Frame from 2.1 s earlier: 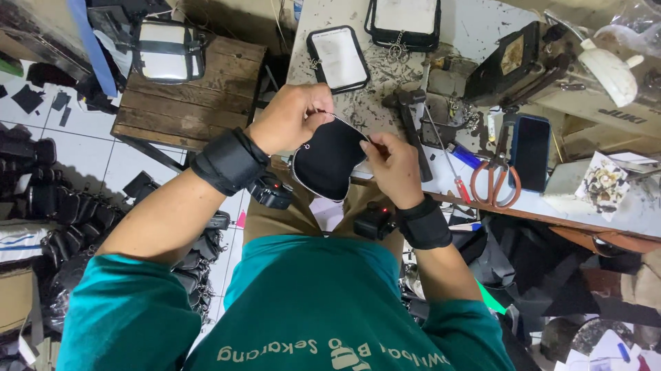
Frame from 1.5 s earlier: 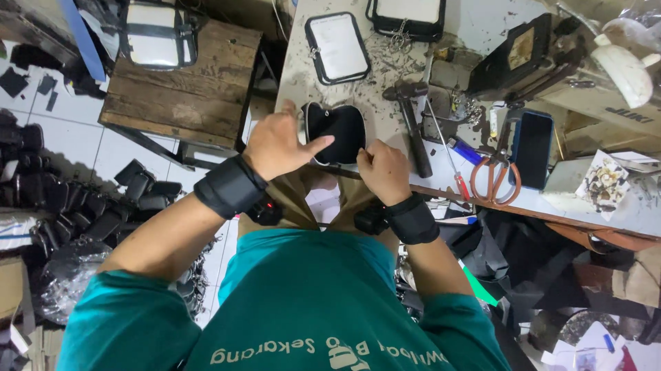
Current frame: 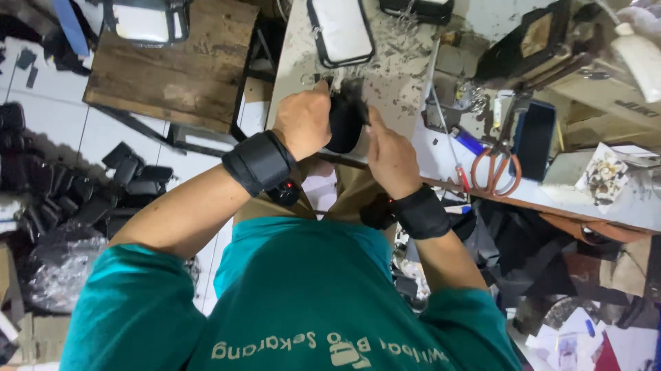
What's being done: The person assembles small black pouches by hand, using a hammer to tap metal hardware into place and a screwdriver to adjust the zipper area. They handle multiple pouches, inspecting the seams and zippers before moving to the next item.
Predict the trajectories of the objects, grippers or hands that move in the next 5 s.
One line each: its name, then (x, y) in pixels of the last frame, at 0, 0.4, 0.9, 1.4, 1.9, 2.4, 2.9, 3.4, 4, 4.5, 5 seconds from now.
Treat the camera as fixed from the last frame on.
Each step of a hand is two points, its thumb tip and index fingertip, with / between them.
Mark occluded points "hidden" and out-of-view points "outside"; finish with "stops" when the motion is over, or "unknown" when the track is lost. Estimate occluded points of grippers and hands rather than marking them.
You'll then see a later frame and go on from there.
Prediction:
dark hammer: (360, 109) (374, 105) (373, 114) (377, 132) (381, 146) (372, 151) (359, 151) (365, 142) (367, 117) (365, 111) (373, 113)
left hand: (321, 118)/(321, 102) (320, 119)/(320, 103) (324, 118)/(322, 107) (320, 111)/(323, 91) (318, 109)/(321, 85) (320, 111)/(314, 120) (321, 114)/(320, 95) (327, 112)/(317, 120) (326, 125)/(323, 100) (325, 126)/(325, 104) (324, 117)/(326, 106)
right hand: (374, 135)/(372, 110) (384, 126)/(381, 102) (383, 136)/(381, 111) (386, 158)/(388, 128) (386, 169)/(390, 143) (382, 174)/(383, 146) (368, 173)/(368, 146) (373, 163)/(373, 136) (375, 141)/(375, 112) (375, 128)/(374, 108) (383, 136)/(382, 109)

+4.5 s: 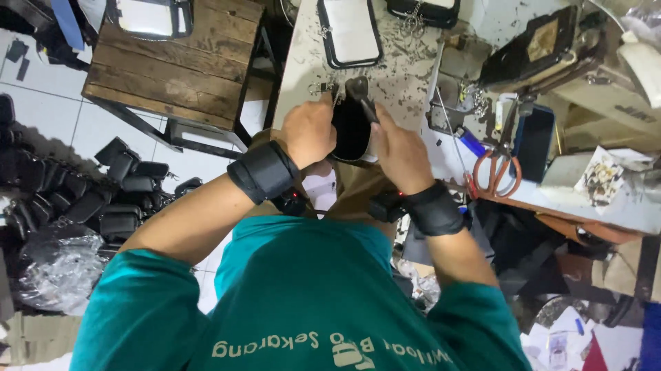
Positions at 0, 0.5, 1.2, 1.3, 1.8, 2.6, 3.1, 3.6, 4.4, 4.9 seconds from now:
black zippered pouch: (348, 128) (349, 123) (348, 122) (348, 119) (347, 120) (344, 108) (345, 104) (328, 65) (387, 111) (394, 142)
dark hammer: (368, 108) (376, 110) (383, 107) (381, 110) (391, 112) (379, 139) (376, 143) (430, 107) (451, 106) (451, 106)
left hand: (325, 122)/(325, 100) (324, 113)/(327, 102) (328, 113)/(327, 109) (328, 112)/(328, 103) (326, 113)/(326, 98) (319, 104)/(317, 90) (324, 99)/(319, 86) (302, 78)/(294, 47) (345, 117)/(342, 89) (395, 214)/(393, 103)
right hand: (378, 125)/(376, 104) (385, 133)/(384, 106) (390, 128)/(388, 102) (388, 131)/(389, 107) (396, 135)/(394, 110) (387, 160)/(388, 132) (373, 161)/(376, 138) (432, 128)/(439, 108) (419, 131)/(420, 83) (402, 214)/(419, 98)

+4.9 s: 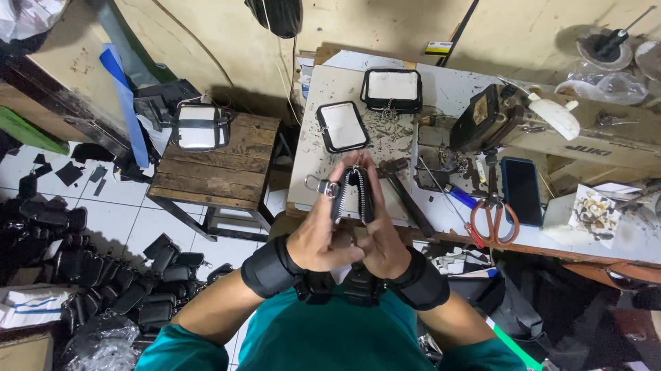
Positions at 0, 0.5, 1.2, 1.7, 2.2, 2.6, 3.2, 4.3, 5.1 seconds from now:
black zippered pouch: (352, 194) (350, 185) (358, 190) (346, 184) (349, 182) (350, 175) (339, 166) (353, 184) (347, 214)
left hand: (364, 248)/(343, 168) (334, 181)/(335, 167) (336, 191)/(345, 181) (332, 187)/(341, 172) (333, 188)/(341, 172) (329, 182)/(336, 166) (321, 164)/(321, 152) (328, 213)/(293, 118) (344, 253)/(373, 178)
right hand: (364, 243)/(369, 167) (414, 184)/(365, 151) (369, 160)/(363, 149) (356, 184)/(352, 167) (369, 178)/(375, 154) (349, 196)/(348, 185) (352, 204)/(348, 189) (356, 209)/(360, 168) (359, 228)/(358, 195)

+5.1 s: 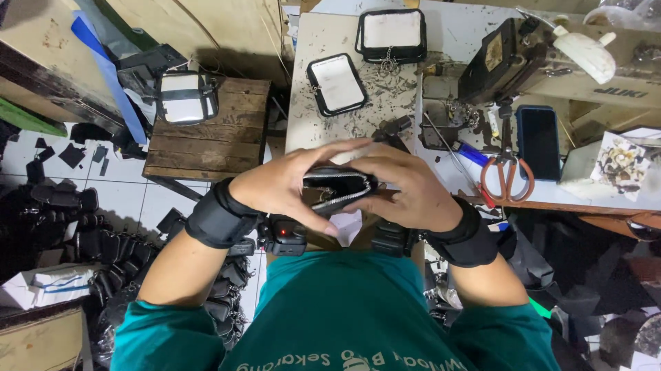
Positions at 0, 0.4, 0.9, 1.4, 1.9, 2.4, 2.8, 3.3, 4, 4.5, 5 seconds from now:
black zippered pouch: (338, 189) (311, 174) (289, 177) (289, 172) (299, 170) (296, 171) (305, 165) (310, 171) (317, 166) (314, 171) (315, 172)
red-handled screwdriver: (462, 167) (462, 167) (454, 150) (398, 170) (377, 174) (377, 166) (382, 163) (384, 168) (389, 163) stops
left hand: (335, 235)/(366, 144) (334, 217)/(336, 140) (322, 199)/(302, 144) (308, 189)/(301, 142) (304, 176)/(303, 139) (324, 199)/(307, 141) (333, 196)/(313, 133) (315, 154)/(312, 144) (342, 192)/(316, 126) (324, 192)/(319, 136) (330, 197)/(323, 136)
right hand: (352, 202)/(349, 165) (421, 156)/(425, 139) (460, 180)/(466, 169) (447, 186)/(425, 173) (419, 188)/(403, 174) (403, 169)/(392, 165) (411, 168)/(398, 154) (408, 173)/(398, 160) stops

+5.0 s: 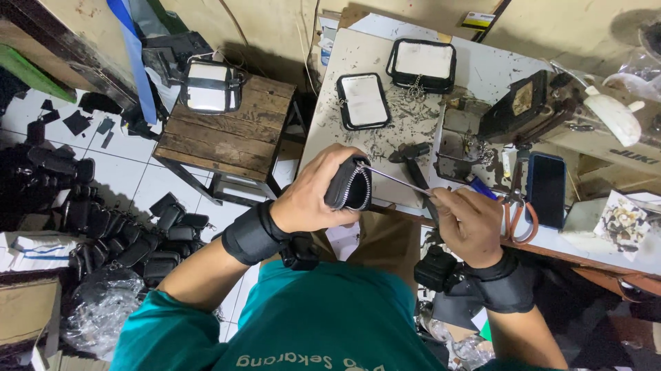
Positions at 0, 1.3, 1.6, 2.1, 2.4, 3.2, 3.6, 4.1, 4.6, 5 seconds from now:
black zippered pouch: (349, 183) (345, 172) (329, 156) (325, 149) (325, 155) (320, 155) (319, 154) (319, 154) (313, 150) (312, 150)
red-handled screwdriver: (419, 190) (418, 182) (442, 172) (368, 196) (369, 197) (366, 196) (367, 196) (367, 195) (364, 189) (362, 190)
left hand: (358, 209)/(364, 151) (367, 208)/(356, 130) (349, 173)/(335, 114) (341, 169)/(326, 111) (343, 175)/(321, 120) (339, 172)/(318, 120) (338, 170)/(317, 120) (338, 170)/(316, 120) (332, 166)/(310, 115) (333, 165)/(310, 113)
right hand: (435, 199)/(431, 187) (438, 189)/(437, 180) (453, 188)/(444, 179) (404, 255)/(393, 217) (402, 244)/(382, 216) (398, 237)/(375, 206) (397, 237)/(375, 206) (397, 236)/(375, 206) (394, 229)/(370, 197) (390, 227)/(368, 198)

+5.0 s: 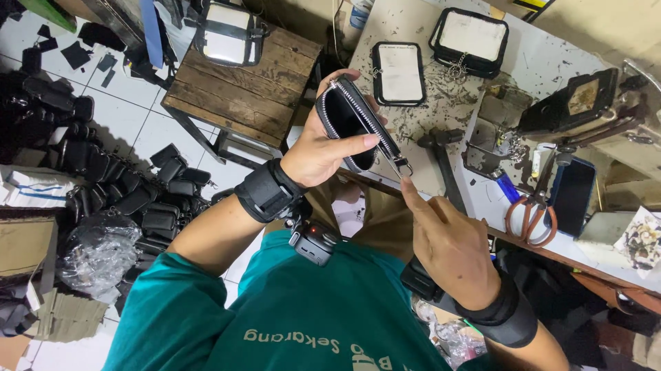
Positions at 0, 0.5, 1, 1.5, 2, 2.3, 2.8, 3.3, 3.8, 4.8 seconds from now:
black zippered pouch: (353, 121) (350, 118) (353, 115) (358, 115) (359, 134) (360, 140) (366, 137) (366, 137) (365, 134) (369, 139)
red-handled screwdriver: (397, 171) (392, 166) (395, 166) (391, 156) (396, 178) stops
left hand: (374, 141)/(357, 77) (373, 134)/(354, 71) (375, 132)/(352, 72) (376, 139)/(348, 71) (377, 158)/(374, 99) (379, 164)/(374, 106) (373, 155)/(374, 98) (373, 155)/(375, 100) (383, 157)/(373, 95) (385, 161)/(375, 100)
right hand: (420, 215)/(404, 182) (415, 205)/(400, 173) (419, 206)/(404, 174) (424, 203)/(400, 177) (417, 219)/(419, 205) (422, 212)/(421, 201) (423, 210)/(420, 202) (422, 211)/(421, 203) stops

